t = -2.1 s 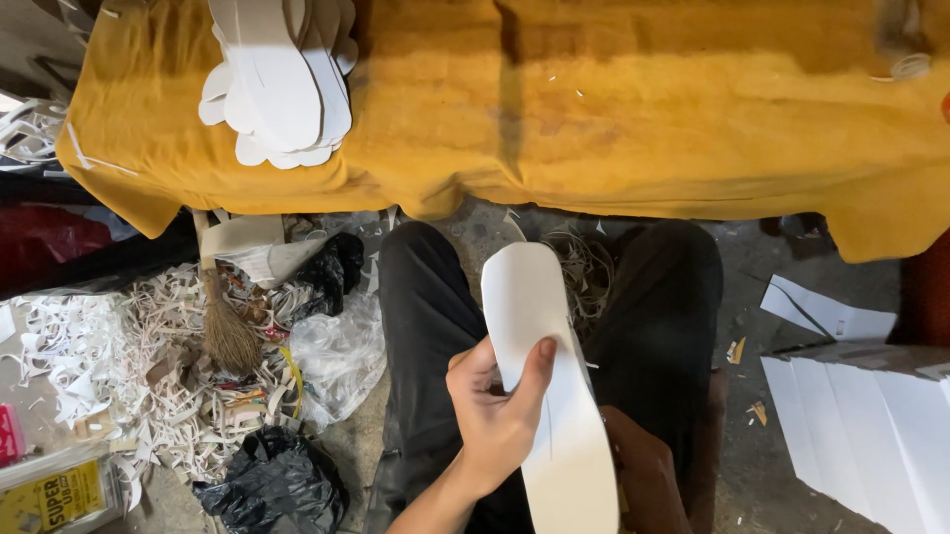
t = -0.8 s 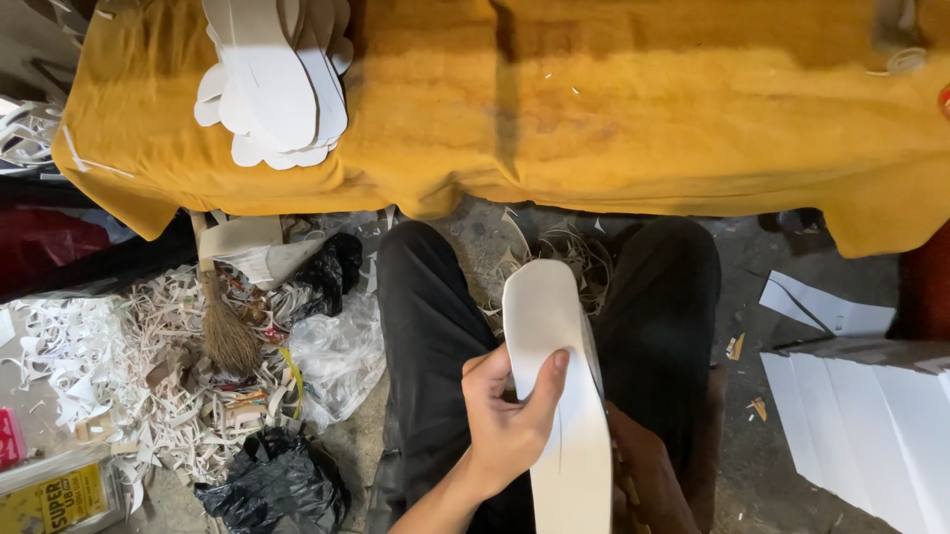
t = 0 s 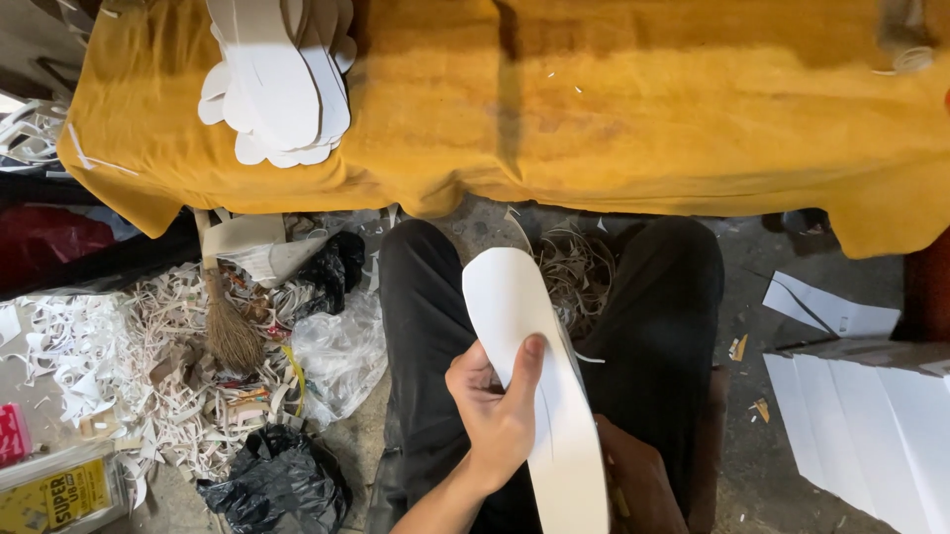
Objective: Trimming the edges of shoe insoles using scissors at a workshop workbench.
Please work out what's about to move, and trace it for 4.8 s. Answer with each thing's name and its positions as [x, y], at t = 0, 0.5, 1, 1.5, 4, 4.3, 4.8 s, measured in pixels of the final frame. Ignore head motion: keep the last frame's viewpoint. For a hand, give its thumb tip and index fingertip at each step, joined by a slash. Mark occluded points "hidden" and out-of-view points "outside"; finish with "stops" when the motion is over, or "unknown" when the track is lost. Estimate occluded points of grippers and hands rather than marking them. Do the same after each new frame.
white insole: [552, 398] [558, 398] [555, 398] [554, 397] [234, 65] stops
white insole: hidden hidden hidden hidden outside [509, 256] [511, 416]
scissors with yellow and red handles: [598, 430] [604, 431] [598, 431] [598, 419] hidden [627, 337] [579, 392]
left hand: [535, 340]/[522, 387] [545, 345]/[527, 390] [540, 343]/[526, 393] [542, 341]/[527, 384] outside [507, 264]/[515, 210] [518, 367]/[520, 352]
right hand: [567, 452]/[553, 451] [558, 450]/[547, 417] [558, 468]/[559, 450] [587, 442]/[599, 465] unknown

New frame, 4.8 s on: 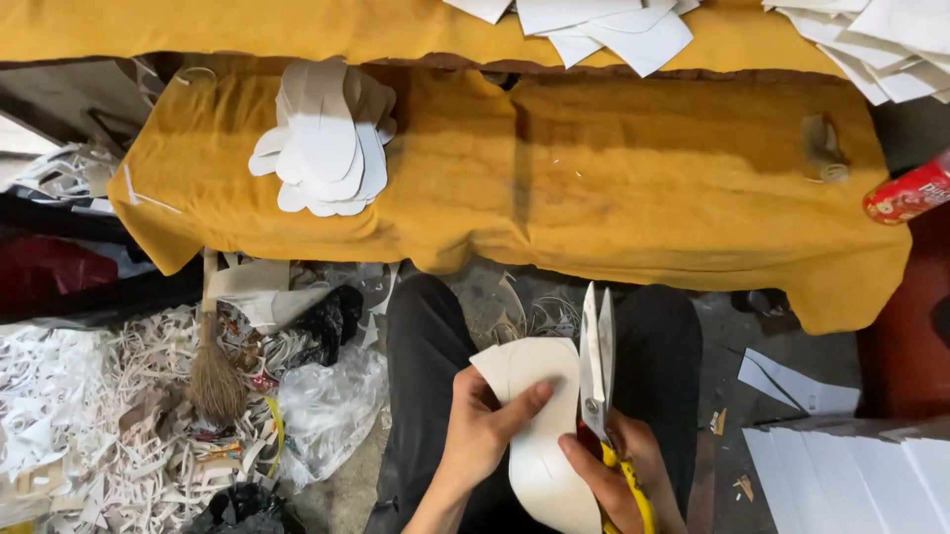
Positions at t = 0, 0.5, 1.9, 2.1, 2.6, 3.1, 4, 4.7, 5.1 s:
scissors with yellow and red handles: [598, 418] [606, 446] [601, 449] [602, 449] [605, 453] [605, 453] [615, 447] [623, 439] [630, 439]
left hand: [552, 385]/[551, 374] [540, 370]/[536, 379] [537, 368]/[536, 375] [538, 366]/[535, 377] [547, 359]/[530, 395] [556, 369]/[533, 405] [567, 396]/[542, 418] [569, 409]/[516, 420] [580, 413]/[581, 414]
right hand: [569, 449]/[563, 417] [591, 472]/[579, 434] [584, 487]/[577, 456] [593, 488]/[589, 469] [590, 487]/[586, 457] [585, 484]/[586, 455] [599, 500]/[593, 441] [597, 506]/[608, 435] [601, 504]/[611, 428]

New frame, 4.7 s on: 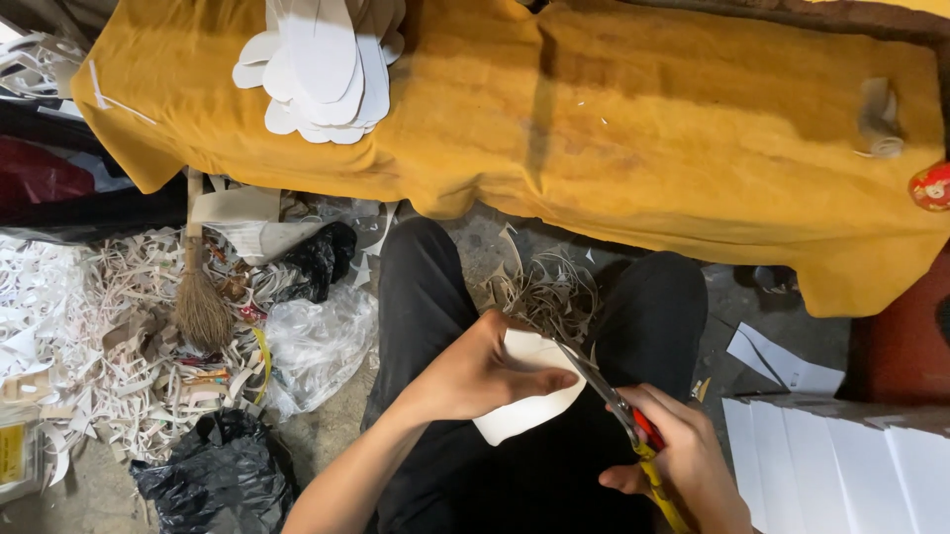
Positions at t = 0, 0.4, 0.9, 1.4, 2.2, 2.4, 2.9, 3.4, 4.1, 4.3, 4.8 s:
white insole: [531, 392] [538, 398] [531, 403] [496, 373] [492, 348] [497, 337] [496, 331] [499, 323] [487, 286] [473, 268] [480, 259]
scissors with yellow and red handles: [623, 411] [632, 412] [633, 405] [639, 405] [597, 406] [590, 402] [595, 402] [597, 407] [607, 414] stops
left hand: [578, 381]/[520, 388] [591, 388]/[590, 388] [586, 389]/[608, 375] [388, 339]/[451, 353] [559, 389]/[570, 377] [556, 340]/[550, 356] [566, 336]/[567, 363] [563, 334]/[563, 354] [559, 327]/[536, 271] [569, 340]/[524, 243] [567, 343]/[561, 267]
right hand: [589, 474]/[607, 405] [595, 474]/[612, 398] [595, 471]/[626, 393] [599, 441]/[619, 384] [554, 432]/[571, 391] [561, 440]/[568, 384] [566, 448]/[572, 395] [554, 446]/[577, 408] [572, 457]/[589, 413] [575, 461]/[587, 405] [575, 458]/[594, 416]

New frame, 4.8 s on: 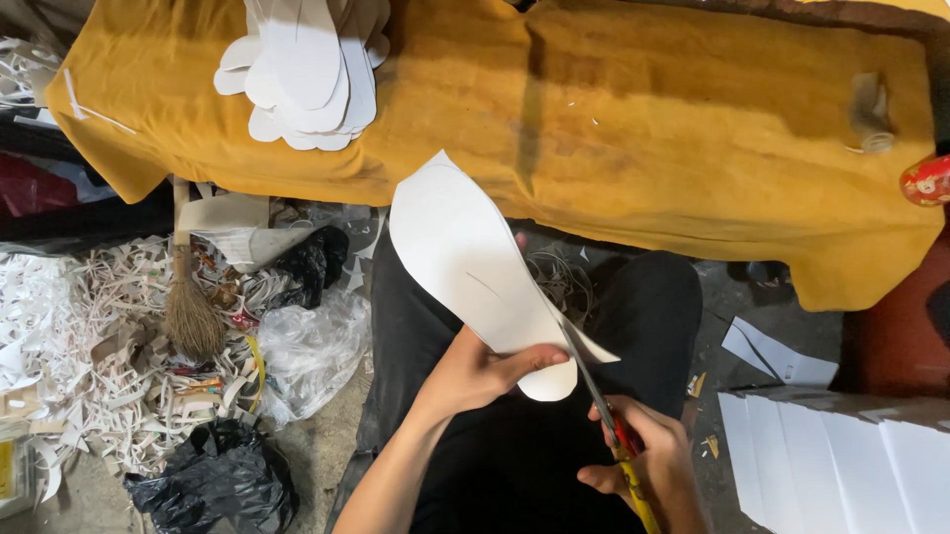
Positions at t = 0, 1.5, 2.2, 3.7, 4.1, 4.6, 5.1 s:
white insole: [475, 270] [501, 276] [523, 298] [540, 334] [539, 338] [549, 358] [558, 376]
scissors with yellow and red handles: [610, 421] [598, 431] [597, 431] [603, 440] [599, 440] [607, 437] [615, 432]
left hand: [566, 355]/[557, 276] [550, 329]/[523, 365] [562, 348]/[558, 347] [560, 339]/[562, 341] [554, 336]/[556, 346] [568, 358]/[564, 375] [569, 349]/[549, 388]
right hand: [576, 467]/[594, 422] [571, 475]/[573, 417] [561, 438]/[567, 402] [592, 441]/[565, 440] [597, 451]/[576, 454] [609, 463]/[578, 460] [584, 475]/[594, 443]

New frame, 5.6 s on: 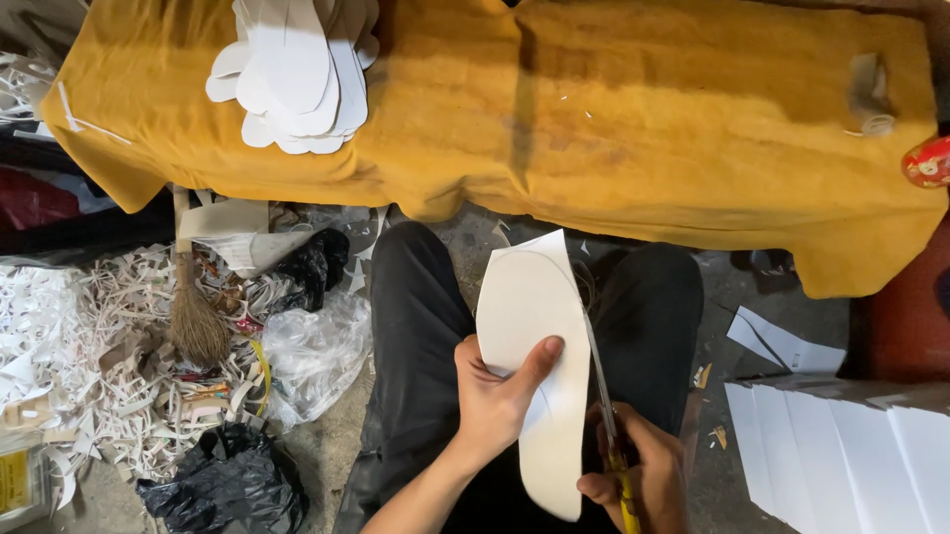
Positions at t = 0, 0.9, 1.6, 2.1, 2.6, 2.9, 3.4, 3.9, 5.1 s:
white insole: [540, 365] [553, 382] [549, 394] [546, 380] [525, 404] [522, 413] [510, 423] [503, 429] [502, 321]
scissors with yellow and red handles: [610, 427] [613, 424] [622, 422] [623, 427] [632, 434] [638, 428] [647, 425] [658, 426] [631, 401]
left hand: [554, 343]/[528, 380] [563, 355]/[507, 397] [567, 359]/[546, 395] [559, 351]/[534, 389] [561, 364]/[494, 383] [568, 378]/[496, 390] [571, 393]/[532, 405] [566, 405]/[531, 415] [497, 406]/[506, 310]
right hand: [580, 482]/[589, 434] [586, 479]/[599, 425] [592, 477]/[601, 416] [596, 487]/[606, 424] [593, 489]/[616, 426] [595, 488]/[621, 414] [603, 497]/[638, 413] [623, 502]/[661, 420] [580, 443]/[617, 378]

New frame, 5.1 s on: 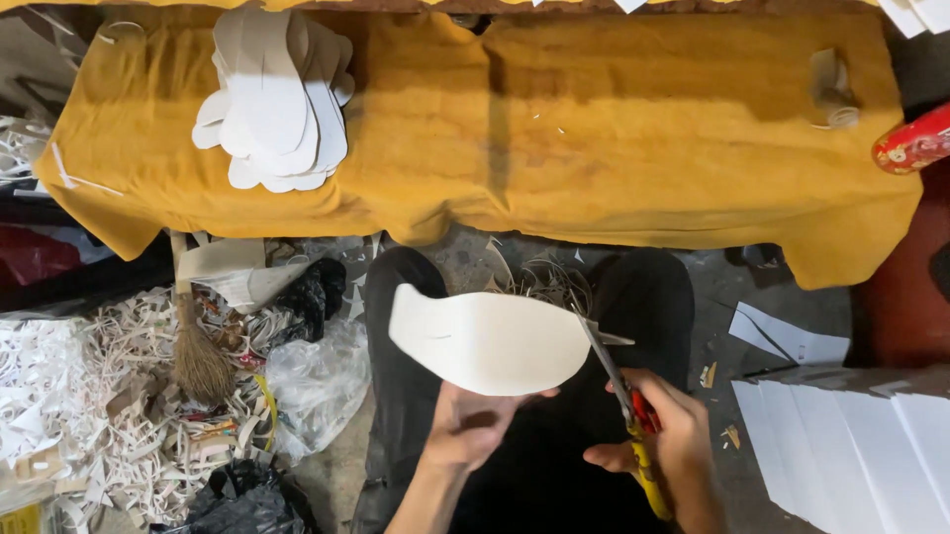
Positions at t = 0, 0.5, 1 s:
white insole: [490, 341] [455, 348] [471, 340]
left hand: [491, 426]/[493, 330] [552, 364]/[534, 354] [560, 364]/[546, 353]

